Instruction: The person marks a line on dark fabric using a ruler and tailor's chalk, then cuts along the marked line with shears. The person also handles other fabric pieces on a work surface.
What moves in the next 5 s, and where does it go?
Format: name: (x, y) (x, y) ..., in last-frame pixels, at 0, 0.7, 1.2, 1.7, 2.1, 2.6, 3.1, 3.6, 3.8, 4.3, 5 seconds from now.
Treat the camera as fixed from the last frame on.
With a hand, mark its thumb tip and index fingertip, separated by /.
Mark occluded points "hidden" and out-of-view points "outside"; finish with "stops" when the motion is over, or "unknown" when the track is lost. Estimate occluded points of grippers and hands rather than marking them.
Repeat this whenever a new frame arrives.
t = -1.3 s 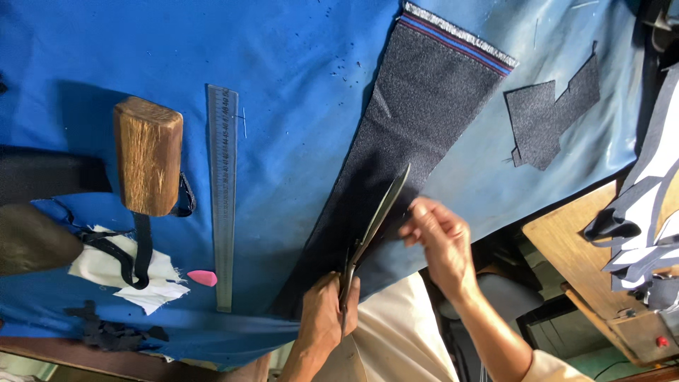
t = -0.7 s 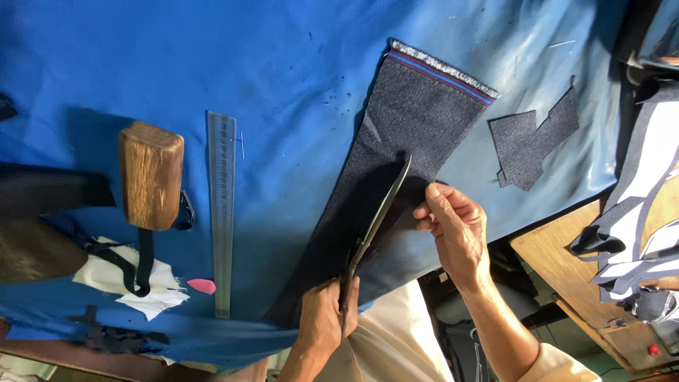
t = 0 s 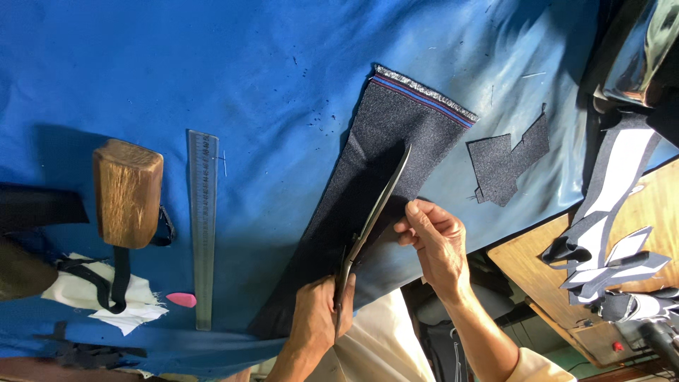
large metal tailor's shears: (355, 246) (365, 228) (365, 225) (247, 380) outside outside outside outside outside outside outside
wide dark fabric strip: (350, 202) (350, 199) (348, 201) (310, 263) (265, 335) outside outside outside outside outside outside
left hand: (352, 278)/(343, 296) (359, 266)/(350, 286) (363, 264)/(352, 286) outside outside outside outside (378, 364)/(382, 362) (379, 362)/(388, 368) outside outside
right hand: (412, 208)/(402, 210) (409, 209)/(401, 210) (408, 211)/(399, 210) (304, 338)/(304, 328) (240, 368)/(237, 360) outside (292, 328)/(294, 316) (295, 342)/(297, 328) (300, 334)/(301, 324) (382, 320)/(384, 319) (361, 364)/(370, 352)

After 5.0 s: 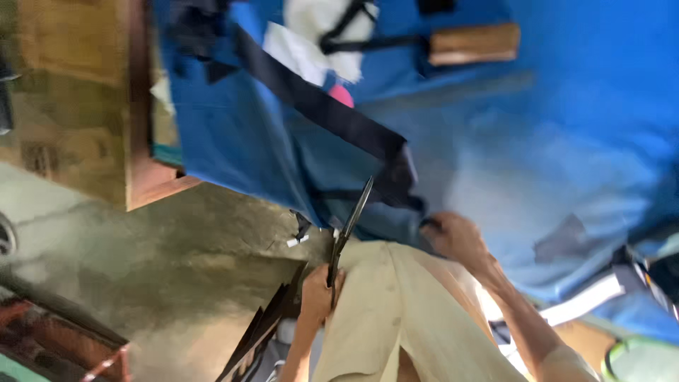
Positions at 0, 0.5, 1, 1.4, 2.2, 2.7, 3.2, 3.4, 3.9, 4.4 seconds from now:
large metal tailor's shears: (342, 240) (265, 212) (160, 135) (172, 129) (218, 140) (194, 102) (109, 47) stops
wide dark fabric strip: (324, 109) (324, 109) (402, 136) (423, 142) (422, 140) (318, 113) (463, 140) (499, 146) (444, 213) (444, 213)
narrow dark fabric offcut with striped end: (398, 199) (295, 15) (295, 15) (295, 15) (295, 15) (295, 15) outside outside (24, 28) (88, 24)
thin black fabric band: (361, 45) (361, 45) (361, 45) (361, 45) (361, 45) (361, 45) (361, 45) outside outside hidden
pile of dark fabric scraps: (196, 30) (196, 30) (196, 30) (196, 30) (196, 30) (196, 30) (196, 30) (196, 30) (52, 24) (98, 15)
left hand: (341, 271)/(335, 280) (281, 242)/(282, 250) (193, 165)/(192, 179) (193, 157)/(184, 169) (241, 165)/(232, 183) (232, 151)/(218, 146) (306, 27)/outside outside (45, 40)/(27, 22) (115, 34)/(98, 23)
right hand: (427, 222)/(433, 223) (425, 155)/(474, 141) (511, 187)/(533, 195) (510, 203)/(531, 203) (506, 158)/(526, 161) (360, 131)/(397, 114) (496, 184)/(519, 179) (506, 198)/(529, 207) (301, 121)/(304, 112) (225, 131)/(232, 128)

